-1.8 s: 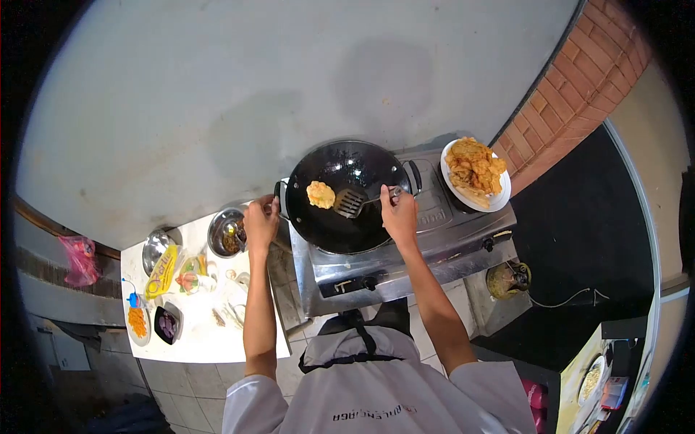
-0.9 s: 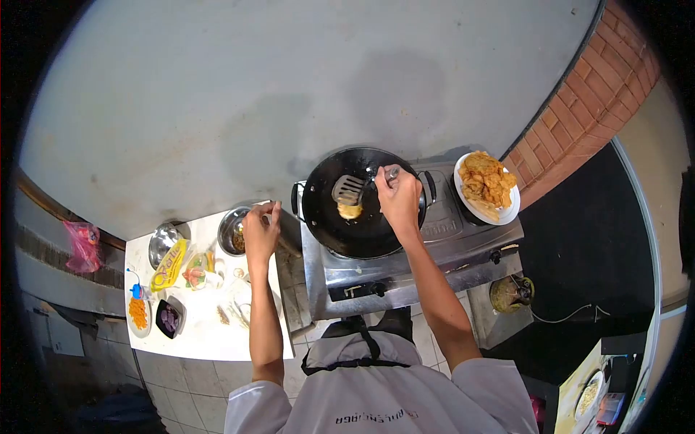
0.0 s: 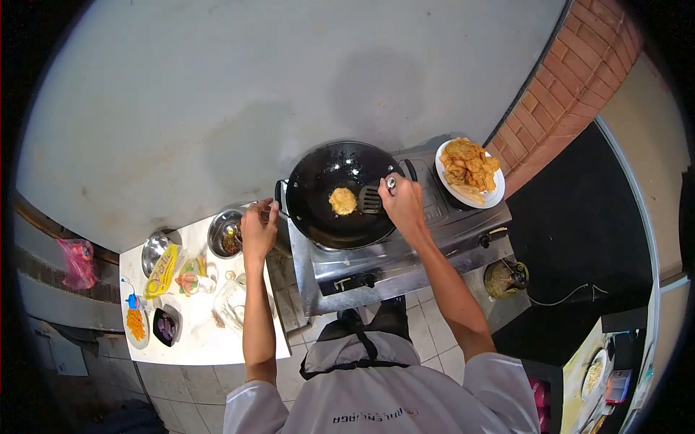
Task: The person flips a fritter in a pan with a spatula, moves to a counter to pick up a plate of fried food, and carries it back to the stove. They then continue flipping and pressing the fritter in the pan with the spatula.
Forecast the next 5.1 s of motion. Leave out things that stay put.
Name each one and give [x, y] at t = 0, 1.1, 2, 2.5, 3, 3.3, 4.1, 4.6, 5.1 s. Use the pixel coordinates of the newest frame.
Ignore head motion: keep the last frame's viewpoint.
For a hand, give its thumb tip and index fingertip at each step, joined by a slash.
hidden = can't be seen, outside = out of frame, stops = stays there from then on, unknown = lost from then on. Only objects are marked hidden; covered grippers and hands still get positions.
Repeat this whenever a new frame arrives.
slotted metal spatula: [376, 196] [337, 184] [363, 202] [363, 199] [367, 195] [373, 190] [378, 198] [383, 191] [368, 201]
left hand: [276, 203]/[270, 199] [263, 216]/[259, 210] [282, 212]/[276, 207] [281, 212]/[275, 205] [275, 214]/[267, 208] [277, 212]/[268, 207] [273, 213]/[267, 206] [282, 205]/[275, 199] [276, 205]/[271, 197]
right hand: [382, 181]/[390, 190] [347, 174]/[353, 179] [384, 189]/[383, 204] [383, 187]/[386, 199] [383, 182]/[384, 192] [391, 177]/[390, 184] [408, 190]/[406, 191] [420, 186]/[412, 187] [386, 195]/[386, 196]

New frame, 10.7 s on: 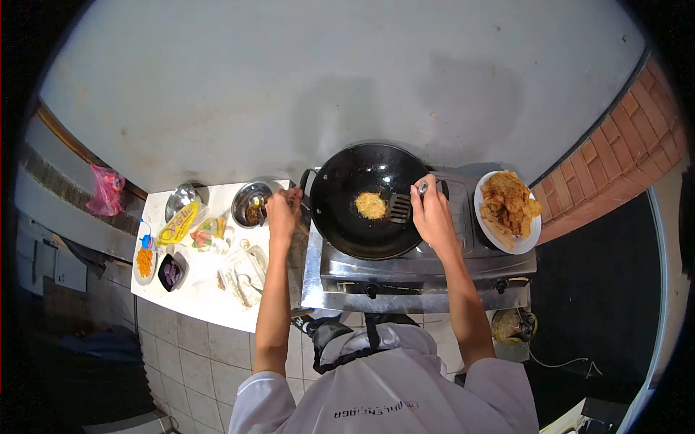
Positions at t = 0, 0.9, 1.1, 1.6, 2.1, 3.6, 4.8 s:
slotted metal spatula: [405, 204] [366, 193] [366, 196] [362, 197] [408, 203] [386, 213] [384, 214]
small round golden fritter: [370, 205] [345, 198] [343, 200] [341, 201] [372, 210] [369, 209] [366, 207]
right hand: [415, 188]/[421, 188] [371, 182]/[380, 181] [371, 187]/[380, 186] [368, 192]/[376, 189] [437, 187]/[439, 191] [408, 209]/[414, 208] [407, 207]/[412, 207]

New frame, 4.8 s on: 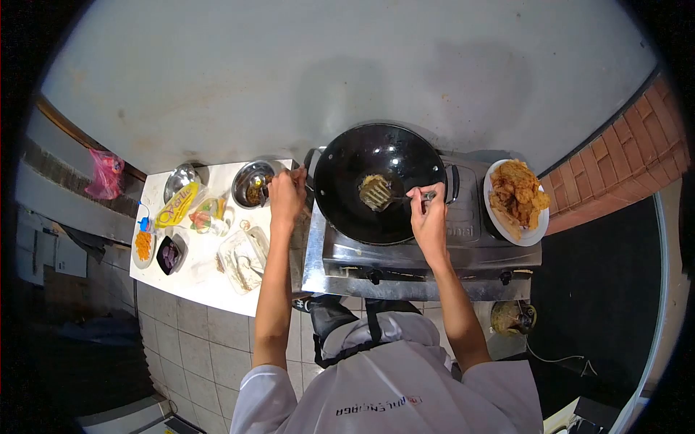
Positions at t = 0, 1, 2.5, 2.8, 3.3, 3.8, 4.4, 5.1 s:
right hand: [416, 191]/[421, 191] [416, 187]/[421, 188] [405, 196]/[413, 200] [419, 191]/[426, 196] [413, 200]/[418, 204] [411, 203]/[417, 205] [414, 201]/[420, 203] [419, 201]/[426, 202]

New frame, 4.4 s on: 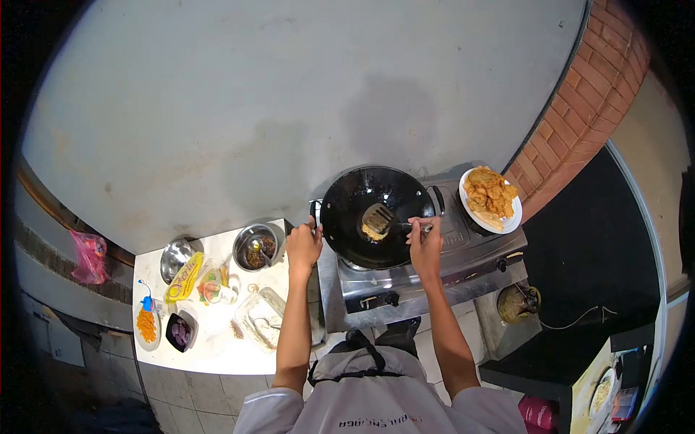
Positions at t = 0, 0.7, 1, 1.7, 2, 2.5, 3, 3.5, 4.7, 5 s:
slotted metal spatula: [394, 224] [405, 224] [397, 224] [381, 220] [379, 222] [390, 225] [394, 231] [393, 225] [395, 224] [400, 221]
small round golden fritter: [375, 225] [374, 227] [367, 226] [353, 225] [351, 226] [377, 221] [367, 228] [378, 222] stops
left hand: [319, 227]/[314, 225] [319, 226]/[315, 225] [319, 226]/[314, 224] [319, 226]/[313, 222] [320, 225]/[315, 222] [318, 224]/[313, 221] [319, 224]/[314, 222] [317, 226]/[310, 219] [313, 220]/[308, 210] [309, 217]/[308, 211]
right hand: [414, 222]/[419, 222] [417, 221]/[423, 220] [409, 219]/[415, 219] [392, 228]/[397, 224] [390, 231]/[396, 228] [406, 226]/[410, 224] [418, 223]/[420, 225] [408, 219]/[412, 220] [411, 220]/[415, 220] [426, 215]/[428, 217]

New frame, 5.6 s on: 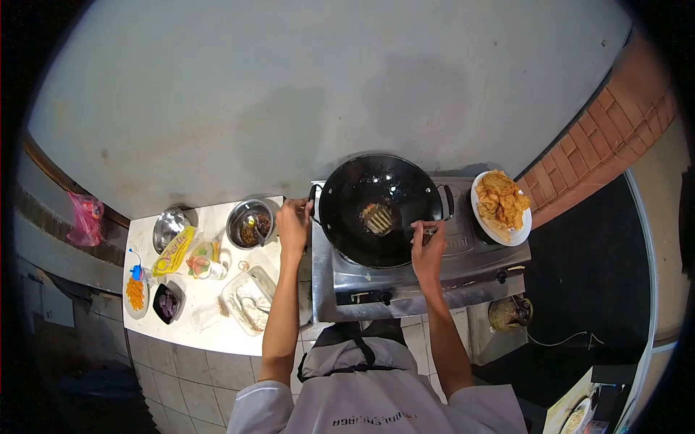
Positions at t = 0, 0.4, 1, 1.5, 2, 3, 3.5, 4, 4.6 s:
slotted metal spatula: [395, 226] [404, 217] [412, 215] [394, 208] [390, 211] [394, 214] [398, 223] [389, 227] [388, 225]
right hand: [419, 224]/[422, 224] [434, 219]/[435, 220] [427, 203]/[433, 201] [408, 207]/[412, 205] [400, 216]/[406, 212] [405, 220]/[412, 215] [417, 220]/[417, 222] [406, 227]/[407, 228] [403, 225]/[405, 227]

